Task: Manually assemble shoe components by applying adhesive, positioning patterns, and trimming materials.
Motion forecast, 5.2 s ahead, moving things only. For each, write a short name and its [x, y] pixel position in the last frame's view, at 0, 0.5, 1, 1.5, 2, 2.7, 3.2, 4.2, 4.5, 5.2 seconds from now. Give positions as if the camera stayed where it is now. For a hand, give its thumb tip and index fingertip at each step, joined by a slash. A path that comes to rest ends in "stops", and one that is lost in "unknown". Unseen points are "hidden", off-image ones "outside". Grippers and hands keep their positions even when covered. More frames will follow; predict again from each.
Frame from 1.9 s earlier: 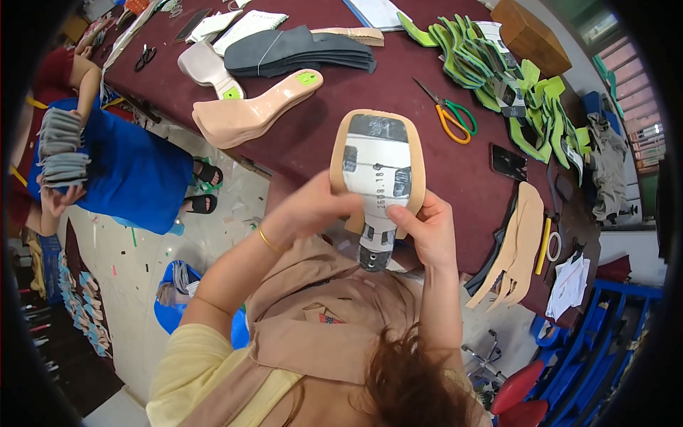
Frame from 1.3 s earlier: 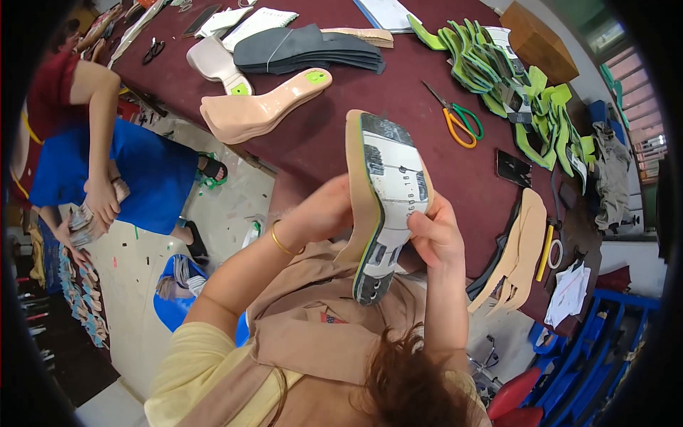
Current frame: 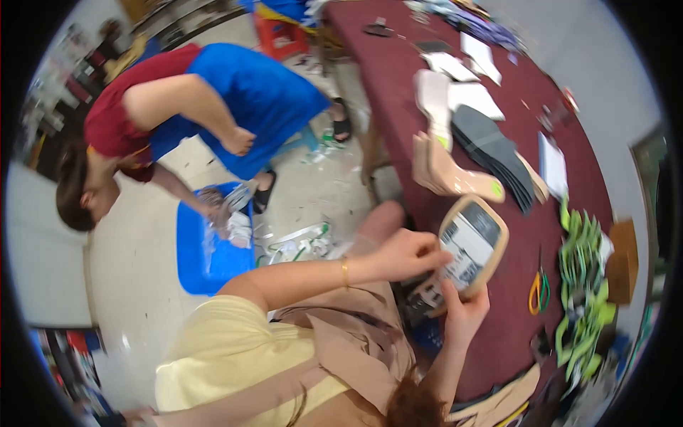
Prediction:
beige-covered shoe insole: [461, 259] [464, 261] [478, 293] [478, 308] [471, 293] [466, 266] [488, 262] [492, 277] stops
left hand: [445, 256]/[429, 260] [444, 257]/[435, 269] [475, 260]/[466, 274] [476, 311]/[472, 311] [484, 310]/[492, 300] [480, 284]/[492, 275] [500, 266]/[514, 253] [500, 285]/[501, 281] [498, 290]/[500, 281] [482, 303]/[490, 292]
right hand: [446, 282]/[459, 271] [461, 280]/[473, 265] [479, 298]/[484, 289] [489, 315]/[488, 292] [485, 306]/[479, 284] [490, 299]/[471, 292] [475, 313]/[475, 301] [501, 306]/[499, 308] [497, 308]/[497, 308] [494, 310]/[498, 313]

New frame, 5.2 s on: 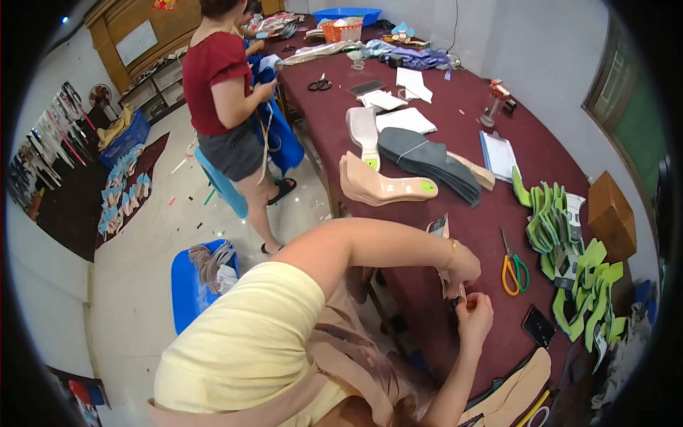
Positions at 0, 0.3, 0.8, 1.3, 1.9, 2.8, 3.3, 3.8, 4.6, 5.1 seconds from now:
beige-covered shoe insole: [445, 267] [440, 263] [414, 269] [416, 271] [404, 270] [387, 270] [380, 311] [383, 292] [398, 298] [424, 341]
left hand: [448, 296]/[455, 284] [447, 305]/[453, 296] [430, 285]/[428, 266] [424, 279]/[424, 270] [422, 265]/[426, 263] [413, 270]/[402, 265] [416, 312]/[414, 311] [422, 296]/[426, 294] [416, 308]/[430, 288] [439, 350]/[451, 335]
right hand: [463, 299]/[469, 302] [467, 302]/[478, 299] [498, 309]/[497, 309] [451, 293]/[447, 294] [440, 281]/[437, 283] [433, 261]/[472, 248] [436, 277]/[459, 257] [404, 274]/[410, 258] [439, 300]/[447, 296] [458, 353]/[461, 354]

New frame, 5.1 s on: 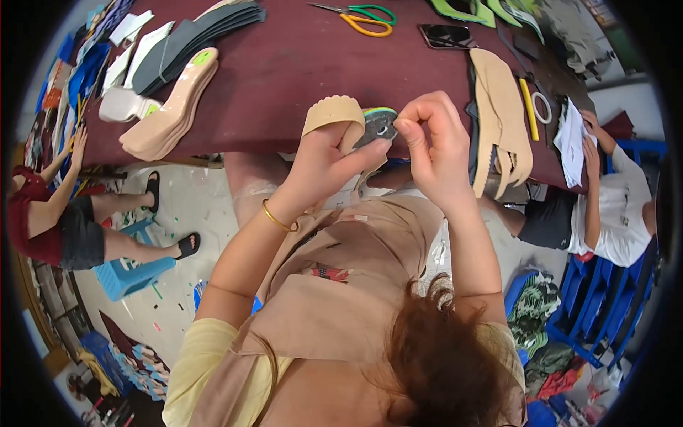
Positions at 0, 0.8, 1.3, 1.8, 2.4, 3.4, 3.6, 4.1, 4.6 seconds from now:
beige-covered shoe insole: [357, 160] [389, 171] [418, 192] [417, 207] [397, 201] [373, 197] [347, 187] [309, 191] [336, 186]
left hand: [382, 148]/[374, 123] [428, 157]/[427, 134] [458, 209]/[470, 173] [433, 234]/[473, 190] [428, 226]/[451, 186] [404, 206]/[407, 113] [378, 193]/[382, 108] [334, 178]/[314, 91] [369, 166]/[395, 128]
right hand: [403, 130]/[407, 128] [446, 148]/[443, 125] [486, 207]/[485, 206] [473, 147]/[473, 153] [486, 187]/[490, 177] [412, 162]/[410, 153] [393, 151]/[395, 147] [330, 122]/[340, 124] [409, 189]/[409, 171]

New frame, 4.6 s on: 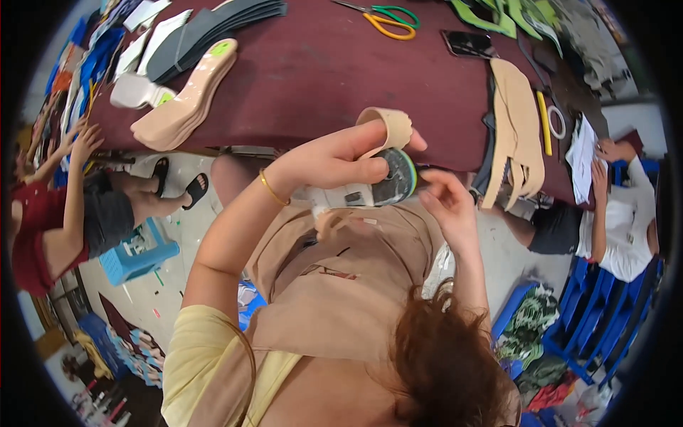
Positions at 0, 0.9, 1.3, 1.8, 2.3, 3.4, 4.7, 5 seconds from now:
beige-covered shoe insole: [355, 192] [449, 205] [422, 204] [418, 201] [392, 192] [376, 196] [277, 155] [281, 154]
left hand: [392, 175]/[416, 137] [464, 186]/[470, 175] [445, 176]/[453, 171] [428, 172]/[438, 167] [364, 116]/[354, 112] [327, 79]/[327, 82] [300, 152]/[268, 142] [299, 151]/[275, 147]
right hand: [423, 196]/[424, 178] [502, 185]/[486, 174] [476, 174]/[458, 176] [454, 164]/[443, 167] [412, 165]/[411, 163] [387, 166]/[387, 160] [427, 89]/[430, 89] [401, 122]/[405, 122]

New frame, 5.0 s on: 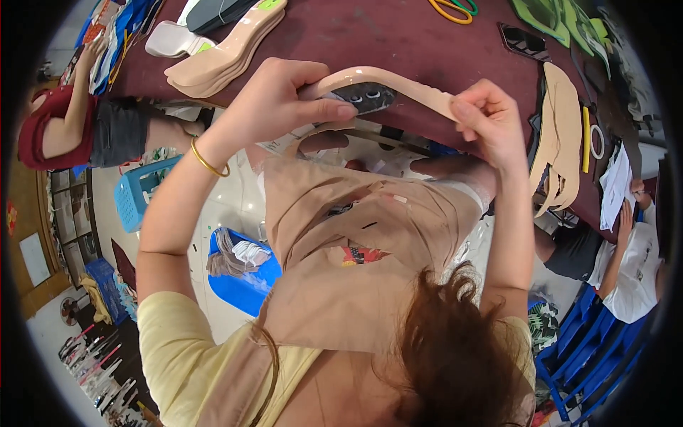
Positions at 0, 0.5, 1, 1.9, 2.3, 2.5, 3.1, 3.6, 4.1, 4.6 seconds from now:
beige-covered shoe insole: [326, 112] [346, 113] [362, 122] [315, 146] [332, 158] [353, 142] [359, 114] [368, 132] [350, 145] [336, 173]
green and yellow scissors: [450, 6] [450, 6] [451, 39] [446, 113] [418, 110] [445, 44] [456, 14] stops
left hand: [346, 111]/[320, 104] [361, 95]/[363, 91] [375, 99]/[375, 102] [339, 71]/[353, 90] [355, 75]/[373, 90] [351, 67]/[370, 81] [345, 62]/[357, 62] [350, 62]/[381, 66] [373, 72]/[390, 86] [390, 90]/[404, 131]
right hand: [455, 101]/[458, 103] [410, 97]/[411, 102] [405, 98]/[403, 106] [430, 141]/[433, 84] [412, 142]/[420, 93] [448, 57]/[459, 30] [397, 69]/[404, 75] [362, 77]/[386, 91] [393, 57]/[396, 72] [401, 96]/[409, 92]

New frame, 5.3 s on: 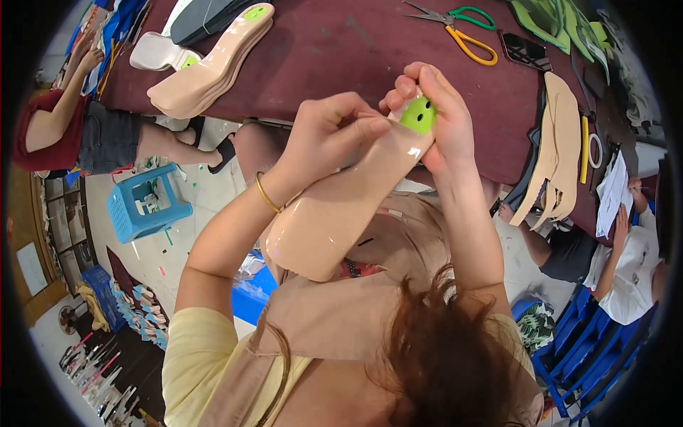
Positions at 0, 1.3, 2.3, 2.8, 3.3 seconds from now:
beige-covered shoe insole: [352, 190] [311, 71] [320, 82] [321, 81] [309, 76]
green and yellow scissors: [459, 28] [449, 23] [397, 0] outside [419, 3]
left hand: [380, 131]/[369, 119] [353, 62]/[338, 52] [365, 82]/[356, 51] [365, 85]/[355, 53] [352, 85]/[350, 45]
right hand: [433, 68]/[411, 71] [438, 33]/[464, 13] [385, 12]/[398, 21] [394, 8]/[406, 9] [415, 22]/[427, 26]

